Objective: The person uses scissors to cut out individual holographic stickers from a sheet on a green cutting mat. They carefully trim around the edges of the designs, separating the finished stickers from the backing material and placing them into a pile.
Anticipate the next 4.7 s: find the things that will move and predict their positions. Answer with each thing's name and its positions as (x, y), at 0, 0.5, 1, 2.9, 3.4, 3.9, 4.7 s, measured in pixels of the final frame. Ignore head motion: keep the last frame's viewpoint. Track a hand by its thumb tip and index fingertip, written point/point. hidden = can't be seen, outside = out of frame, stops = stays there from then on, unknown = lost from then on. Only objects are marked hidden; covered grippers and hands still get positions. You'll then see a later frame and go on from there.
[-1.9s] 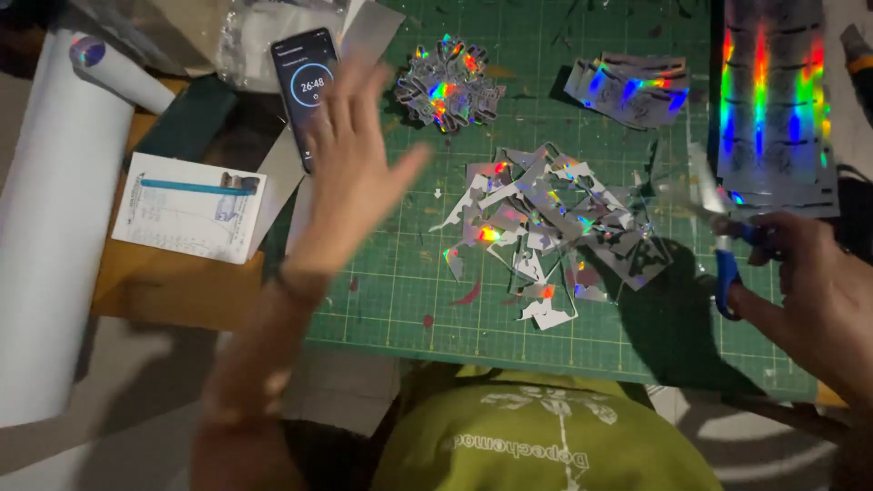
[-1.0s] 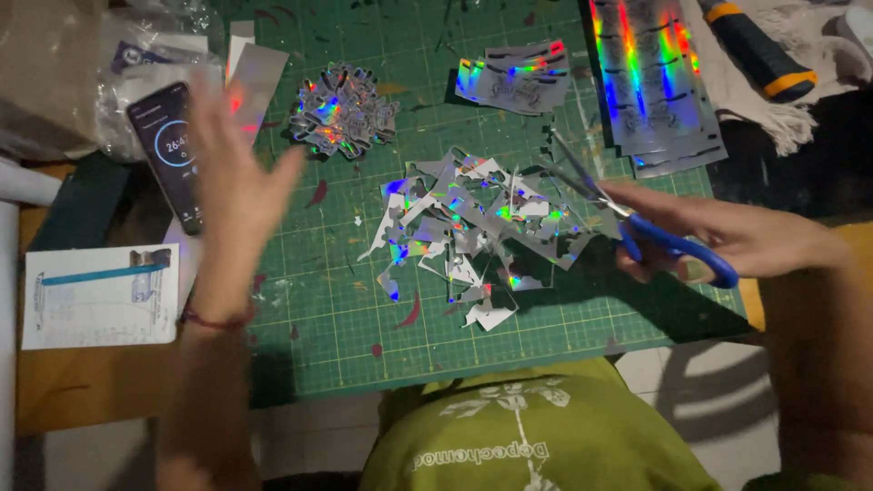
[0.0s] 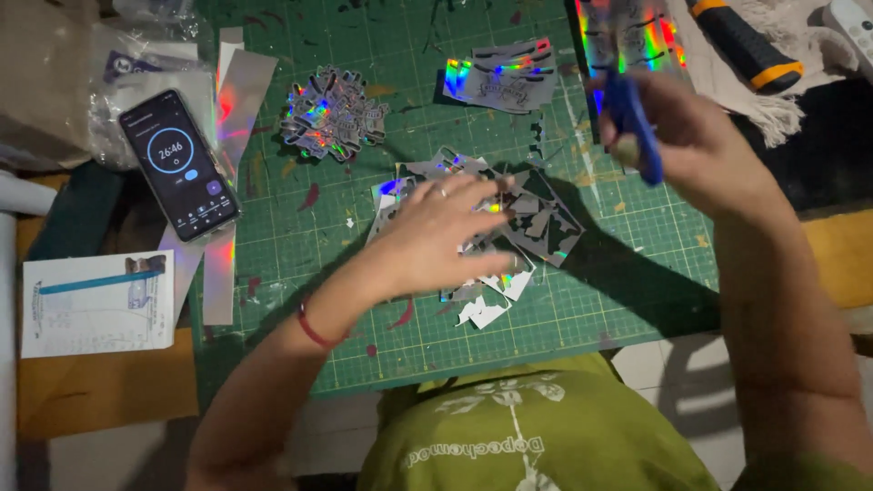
blue-handled scissors: (618, 85) (667, 54) (646, 68) hidden hidden hidden (490, 192)
rectangular holographic sticker piece: hidden hidden hidden (447, 79) (458, 92) (440, 151) (429, 159)
left hand: (511, 264)/(510, 229) (496, 102)/(494, 60) (487, 75)/(483, 58) (452, 93)/(459, 89) (437, 119)/(447, 129) (425, 153)/(447, 157) (432, 174)/(437, 175)
right hand: (617, 156)/(591, 111) (627, 102)/(624, 76) (596, 125)/(593, 84) unknown

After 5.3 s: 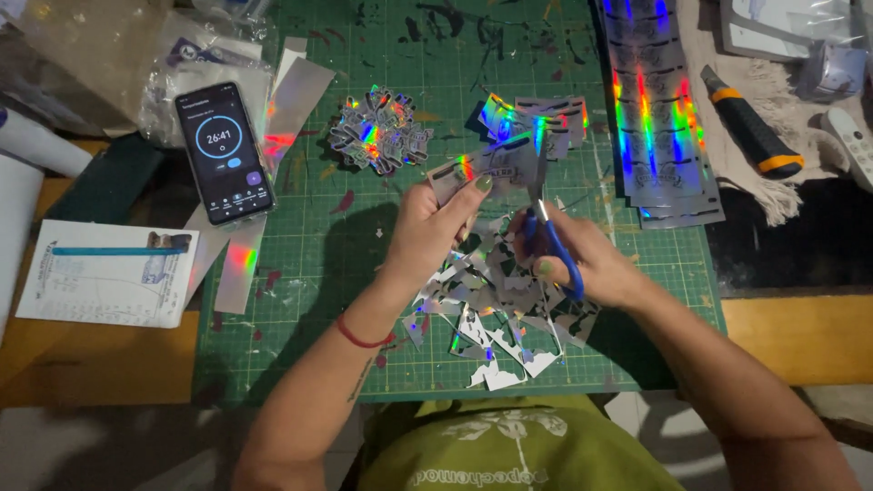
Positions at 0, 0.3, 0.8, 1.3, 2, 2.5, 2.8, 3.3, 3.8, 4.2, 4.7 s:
rectangular holographic sticker piece: (482, 172) (480, 176) (481, 179) (482, 179) (467, 170) (510, 208) (468, 178) (480, 183) stops
left hand: (486, 183)/(469, 230) (486, 191)/(470, 230) (493, 198)/(489, 227) (495, 198)/(495, 221) (481, 187)/(491, 192) (502, 210)/(511, 207) (481, 192)/(481, 221) (486, 196)/(494, 220) (490, 203)/(494, 222) (495, 200)/(496, 214) (499, 193)/(502, 207)
right hand: (529, 267)/(513, 243) (523, 275)/(513, 245) (529, 270)/(510, 246) (533, 271)/(514, 252) (540, 274)/(506, 257) (541, 279)/(501, 236) (537, 276)/(501, 224) (520, 282)/(514, 253) (522, 274)/(512, 251) stops

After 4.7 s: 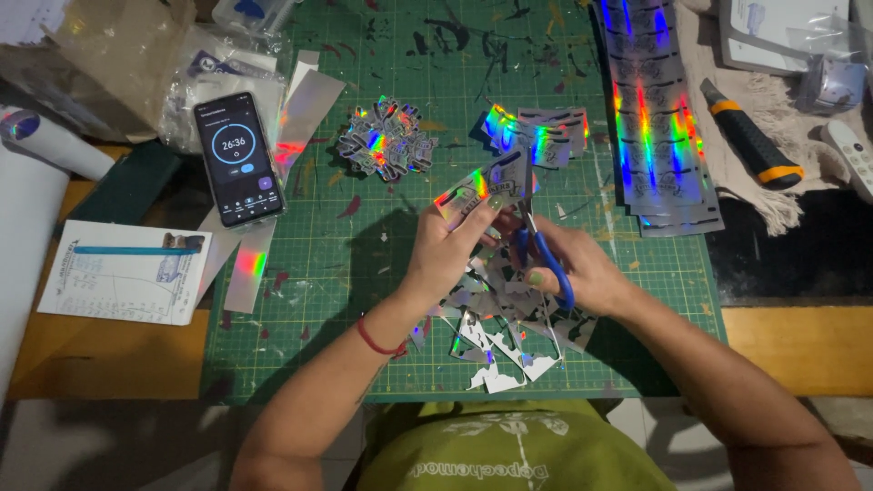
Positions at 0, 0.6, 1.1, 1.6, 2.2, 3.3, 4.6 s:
blue-handled scissors: (529, 224) (526, 223) (527, 223) (527, 221) (543, 218) (549, 214) (534, 222)
rectangular holographic sticker piece: (482, 190) (477, 188) (473, 187) (470, 186) (484, 190) (517, 206) (479, 190)
left hand: (499, 199)/(502, 213) (494, 198)/(498, 212) (491, 196)/(498, 208) (489, 195)/(497, 208) (494, 198)/(499, 220) (520, 214)/(514, 252) (492, 193)/(486, 226)

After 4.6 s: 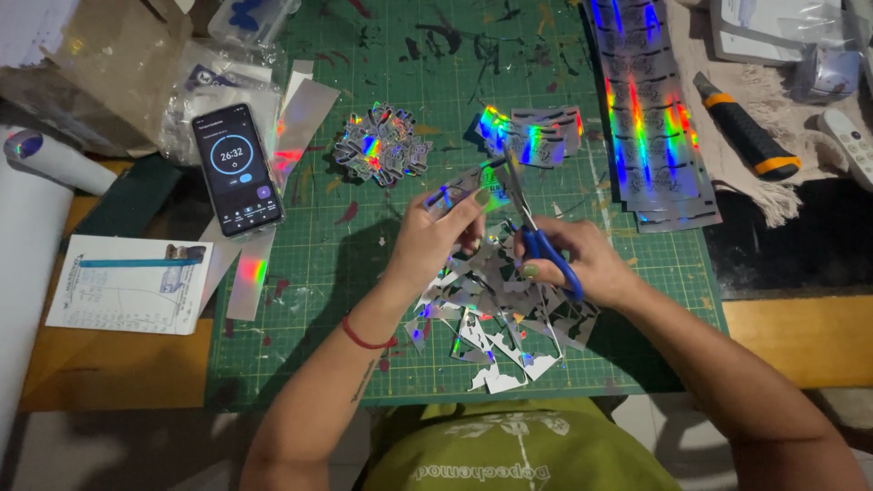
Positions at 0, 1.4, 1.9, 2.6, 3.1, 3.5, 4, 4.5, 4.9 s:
blue-handled scissors: (528, 222) (519, 235) (516, 234) (515, 235) (525, 232) (529, 230) stops
rectangular holographic sticker piece: (472, 192) (476, 189) (472, 191) (473, 188) (483, 195) (483, 205) stops
left hand: (485, 195)/(481, 228) (477, 207)/(466, 217) (477, 204)/(468, 213) (481, 211)/(460, 243) (492, 217)/(481, 231) (511, 212)/(504, 240) (501, 215)/(491, 235) (507, 215)/(497, 239) (509, 202)/(498, 219)
right hand: (519, 267)/(520, 259) (512, 280)/(507, 269) (516, 286)/(517, 273) (514, 287)/(518, 275) (526, 286)/(506, 266) (524, 287)/(507, 267) (538, 290)/(509, 269) (523, 292)/(508, 263) (525, 287)/(517, 268)

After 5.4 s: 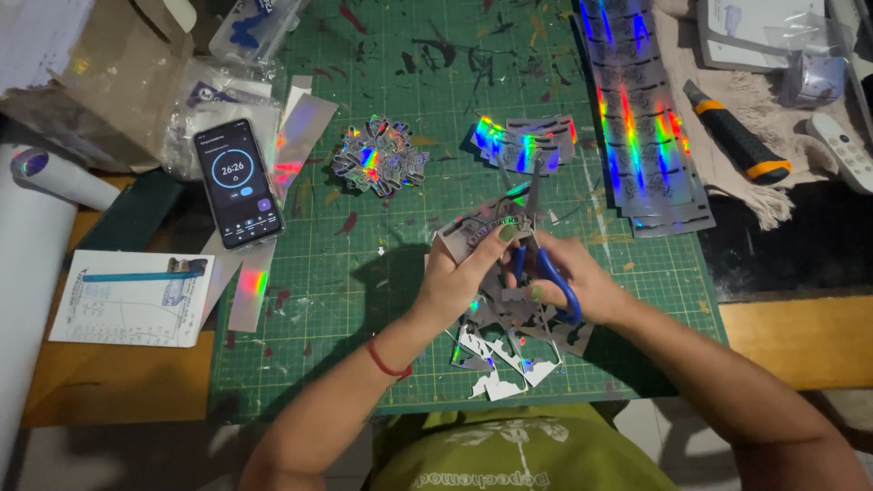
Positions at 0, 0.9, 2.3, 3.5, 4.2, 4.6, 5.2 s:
blue-handled scissors: (531, 237) (550, 220) (529, 243) (531, 239) (530, 242) (529, 241) (521, 242)
rectangular holographic sticker piece: (486, 225) (497, 214) (497, 248) (492, 250) (499, 251) (489, 250) (478, 256)
left hand: (505, 232)/(518, 248) (468, 236)/(487, 219) (500, 224)/(502, 241) (495, 224)/(493, 245) (503, 227)/(502, 247) (490, 233)/(489, 247) (483, 231)/(491, 239)
right hand: (512, 295)/(511, 277) (545, 279)/(529, 263) (524, 302)/(520, 284) (529, 294)/(524, 282) (522, 296)/(515, 285) (530, 295)/(523, 285) (524, 299)/(531, 287)

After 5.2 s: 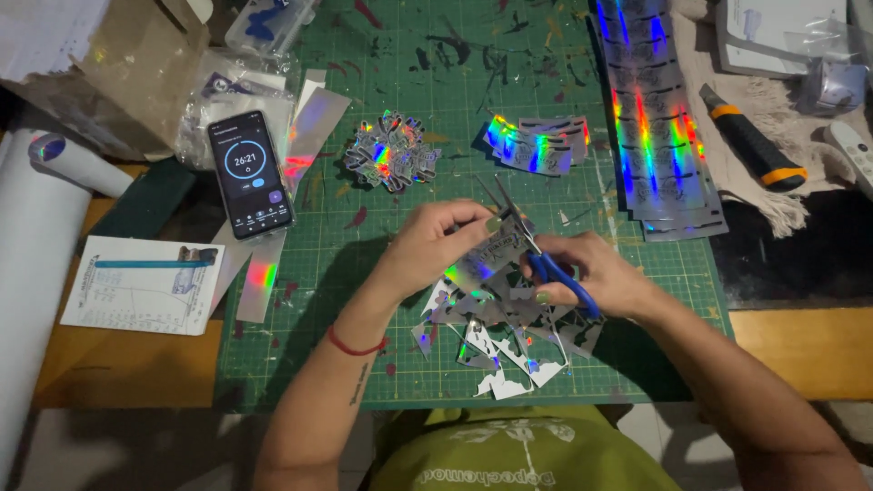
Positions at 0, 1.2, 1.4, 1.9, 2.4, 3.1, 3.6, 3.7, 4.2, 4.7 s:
rectangular holographic sticker piece: (486, 254) (477, 267) (479, 266) (521, 267) (527, 267) (524, 262) (508, 258) (507, 257) (495, 240) (495, 246)
left hand: (492, 230)/(499, 237) (486, 242)/(486, 244) (485, 243)/(486, 244) (507, 241)/(509, 251) (512, 235)/(511, 253) (511, 232)/(504, 257) (505, 229)/(508, 236) (503, 228)/(508, 235) (493, 215)/(500, 217) (497, 223)/(504, 226)
right hand: (530, 299)/(537, 288) (534, 307)/(533, 295) (533, 308)/(534, 297) (528, 303)/(523, 292) (533, 299)/(520, 291) (528, 301)/(528, 289) (525, 295)/(526, 278) stops

